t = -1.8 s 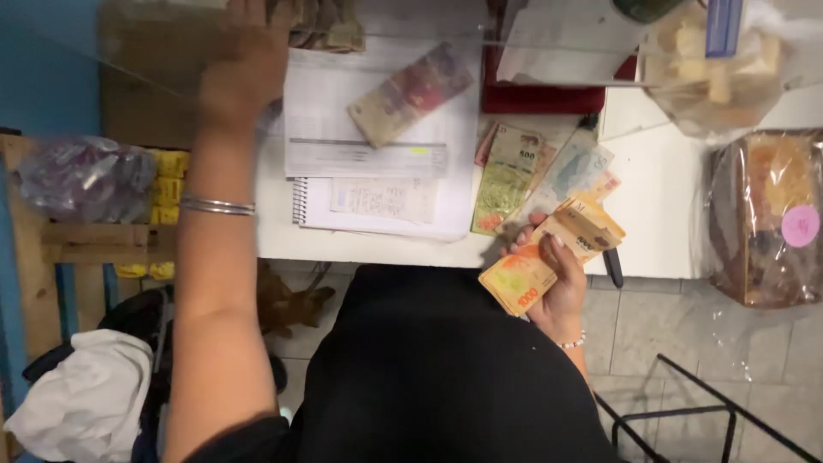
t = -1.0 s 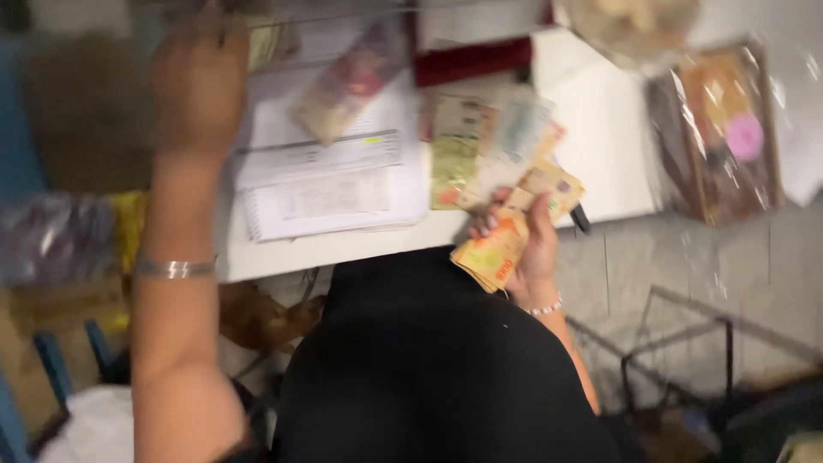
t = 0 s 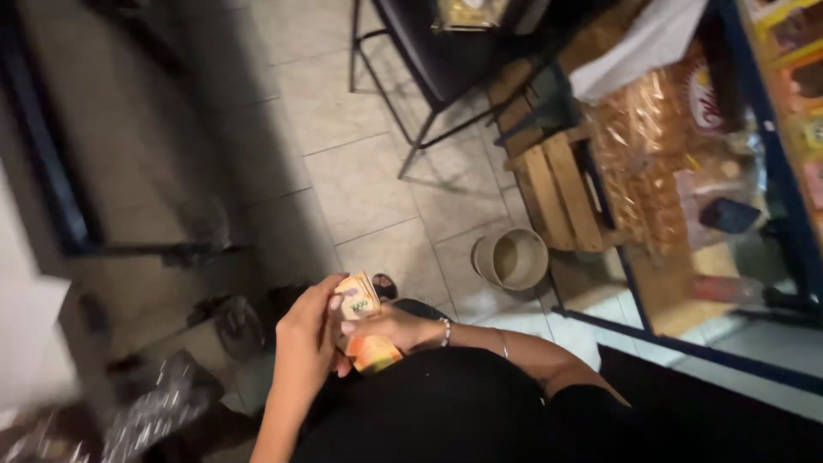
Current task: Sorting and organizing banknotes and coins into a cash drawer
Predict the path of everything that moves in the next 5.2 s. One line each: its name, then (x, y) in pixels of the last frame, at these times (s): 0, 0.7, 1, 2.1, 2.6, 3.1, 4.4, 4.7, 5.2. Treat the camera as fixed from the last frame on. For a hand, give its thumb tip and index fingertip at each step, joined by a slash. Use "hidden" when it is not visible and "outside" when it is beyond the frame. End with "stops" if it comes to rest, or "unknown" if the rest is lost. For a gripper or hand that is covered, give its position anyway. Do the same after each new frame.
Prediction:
stack of orange 1000-peso banknotes: (364, 322) outside outside outside outside outside outside outside outside
black high chair: (469, 51) (469, 51) (469, 51) (469, 51) (469, 51) (469, 51) outside outside outside
left hand: (333, 300)/(345, 279) outside outside unknown
right hand: (342, 330)/(334, 354) outside outside outside outside outside outside outside outside

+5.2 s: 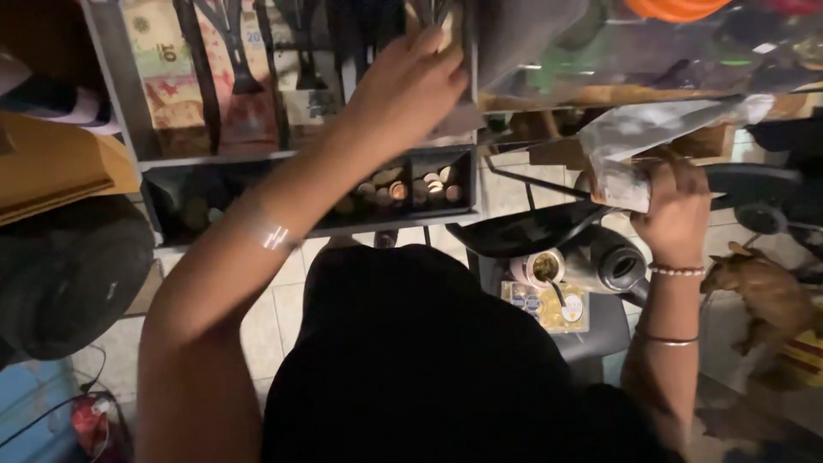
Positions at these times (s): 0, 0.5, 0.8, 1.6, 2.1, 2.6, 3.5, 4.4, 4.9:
stack of orange 1000-peso banknotes: (622, 185) (682, 218) (617, 241) (485, 234) (539, 174) (378, 301) (502, 298) (491, 268) (399, 211)
blue and white 10000-peso banknotes: hidden hidden hidden hidden (404, 185) (392, 192) (493, 232) (490, 260) (415, 156)
black high chair: (592, 244) (607, 239) stops
left hand: (434, 92)/(447, 75) outside/(458, 13) (418, 64)/(450, 10) (429, 51)/(443, 41) (401, 180)/(374, 117) (374, 175)/(370, 173) (474, 257)/(495, 228) (508, 326)/(514, 295) (425, 206)/(419, 192)
right hand: (644, 202)/(649, 167) (654, 214)/(651, 189) (577, 246)/(566, 248) (517, 205)/(517, 187) (448, 183)/(457, 193) (396, 225)/(403, 235) (491, 258)/(585, 175) (553, 224)/(522, 186) (461, 219)/(450, 205)

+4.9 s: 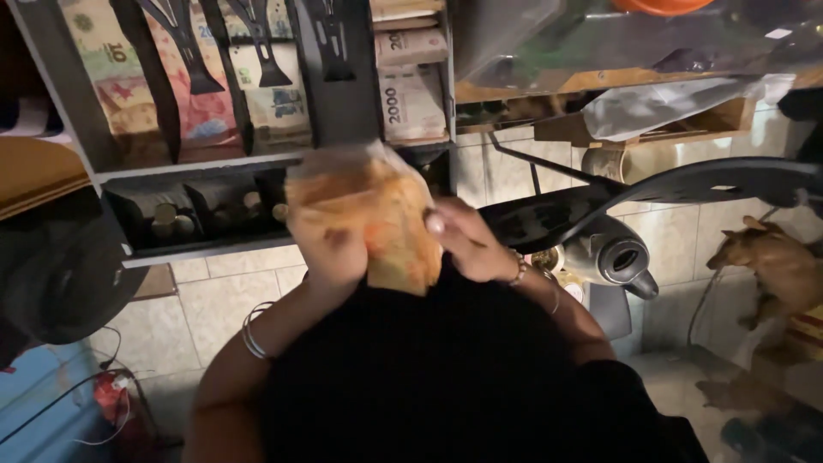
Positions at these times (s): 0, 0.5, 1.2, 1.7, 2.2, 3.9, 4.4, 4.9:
stack of orange 1000-peso banknotes: (370, 216) (361, 186) (463, 207) (478, 173) (500, 171) (531, 186) (517, 172) (493, 113)
stack of orange 1000-peso banknotes: (406, 10) (406, 10) (406, 10) (406, 10) (406, 10) (421, 53) (413, 39) (309, 97)
blue and white 10000-peso banknotes: (386, 157) (428, 134) hidden hidden (550, 155) (603, 168) (582, 159) (556, 99)
pale pink 2000-peso banknote: (411, 46) (411, 46) (411, 46) (411, 46) (411, 46) hidden (410, 91) (312, 141)
left hand: (399, 210)/(392, 196) (364, 169)/(345, 141) (447, 228)/(409, 175) (455, 210)/(429, 178) (409, 72)/(398, 37) (389, 63)/(411, 14) (391, 58)/(399, 23) unknown
right hand: (437, 224)/(425, 209) (417, 189)/(443, 183) (484, 203)/(485, 164) (480, 179)/(467, 173) (487, 173)/(462, 184) (532, 184)/(502, 194) (517, 180)/(515, 170) (480, 138)/(484, 141)

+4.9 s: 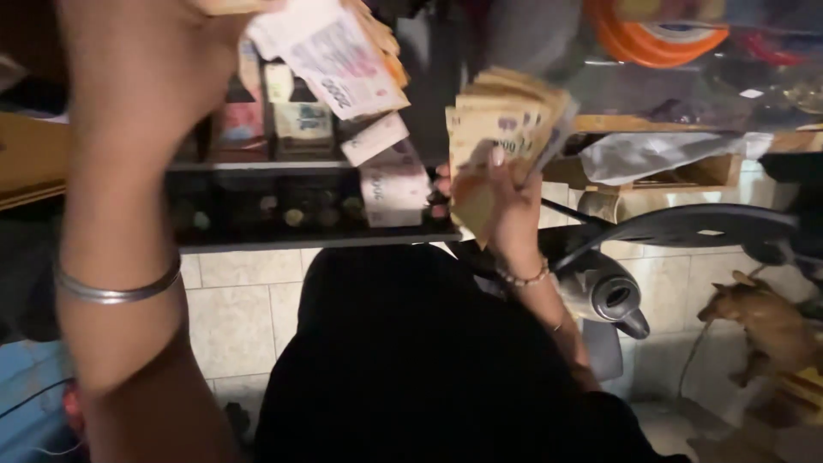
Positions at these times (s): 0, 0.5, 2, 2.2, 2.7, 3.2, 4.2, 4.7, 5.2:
stack of orange 1000-peso banknotes: (502, 141) (366, 58) (210, 119) stops
stack of orange 1000-peso banknotes: (339, 108) (217, 158) (379, 113) (460, 155) (450, 137) (408, 114) (422, 120) (361, 136) (358, 123)
blue and white 10000-peso banknotes: (561, 129) hidden hidden (218, 32) (218, 32) hidden hidden hidden hidden
pale pink 2000-peso banknote: (337, 147) (217, 192) (246, 151) (328, 128) (396, 90) hidden hidden hidden hidden
small bunch of orange 1000-peso banknotes: hidden hidden hidden hidden (324, 177) (286, 218) (225, 206) (153, 199) (153, 199)
right hand: (490, 159)/(493, 162) (357, 62)/(344, 54) (340, 150)/(338, 130) (444, 166)/(431, 150) (417, 145)/(421, 148) (362, 136)/(377, 133) (371, 151)/(385, 151) (312, 177)/(330, 152) (302, 187)/(315, 172)

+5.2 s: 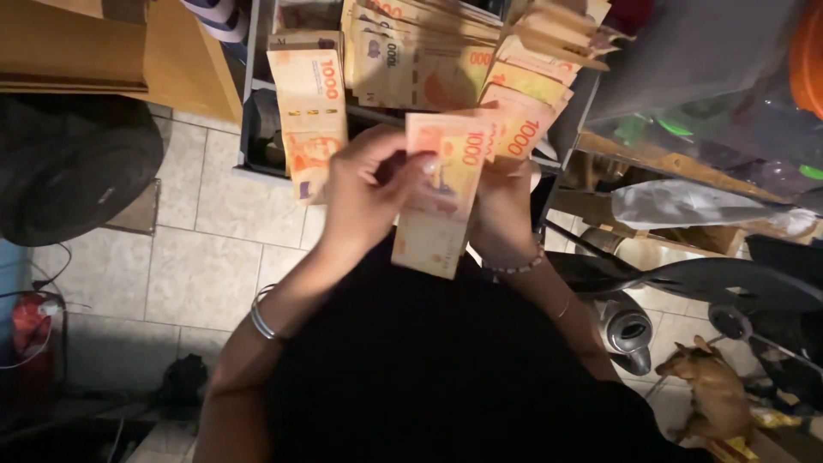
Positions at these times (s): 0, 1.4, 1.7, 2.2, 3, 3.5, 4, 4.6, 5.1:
stack of orange 1000-peso banknotes: (530, 96) (527, 99) (528, 101) (526, 112) (538, 104) (523, 110) (542, 97) (516, 127) (509, 113)
small bunch of orange 1000-peso banknotes: (437, 193) (450, 177) (451, 171) (425, 164) (474, 142) (422, 180) (486, 132) (129, 118) (314, 114)
left hand: (440, 158)/(432, 152) (424, 146)/(424, 134) (433, 150)/(422, 114) (402, 144)/(392, 142) (440, 214)/(441, 203) (363, 200)/(373, 175) (477, 159)/(462, 103) (309, 139)/(298, 146) (421, 163)/(415, 129)
right hand: (453, 143)/(464, 133) (462, 137)/(475, 130) (464, 140)/(473, 129) (457, 136)/(475, 114) (478, 143)/(473, 116) (473, 137)/(485, 130) (467, 157)/(481, 127) (497, 135)/(454, 134) (450, 154)/(456, 143)

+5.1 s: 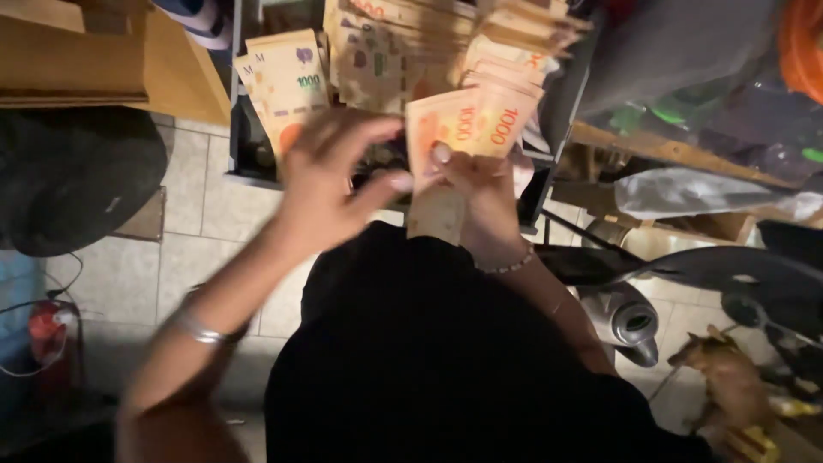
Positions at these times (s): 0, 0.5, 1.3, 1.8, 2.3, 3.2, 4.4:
stack of orange 1000-peso banknotes: (495, 109) (501, 97) (496, 95) (485, 95) (482, 112) (461, 122) (478, 103)
small bunch of orange 1000-peso banknotes: hidden (398, 160) (404, 178) (376, 162) (353, 159) (356, 126) (373, 180)
left hand: (407, 164)/(399, 130) (380, 143)/(377, 125) (392, 161)/(379, 134) (376, 158)/(354, 123) (340, 155)/(308, 120) (405, 205)/(408, 208) (363, 180)/(339, 162)
right hand: (437, 153)/(443, 142) (454, 138)/(451, 123) (439, 152)/(440, 127) (453, 143)/(452, 121) (448, 144)/(437, 174) (435, 157)/(429, 143) (430, 164)/(435, 155)

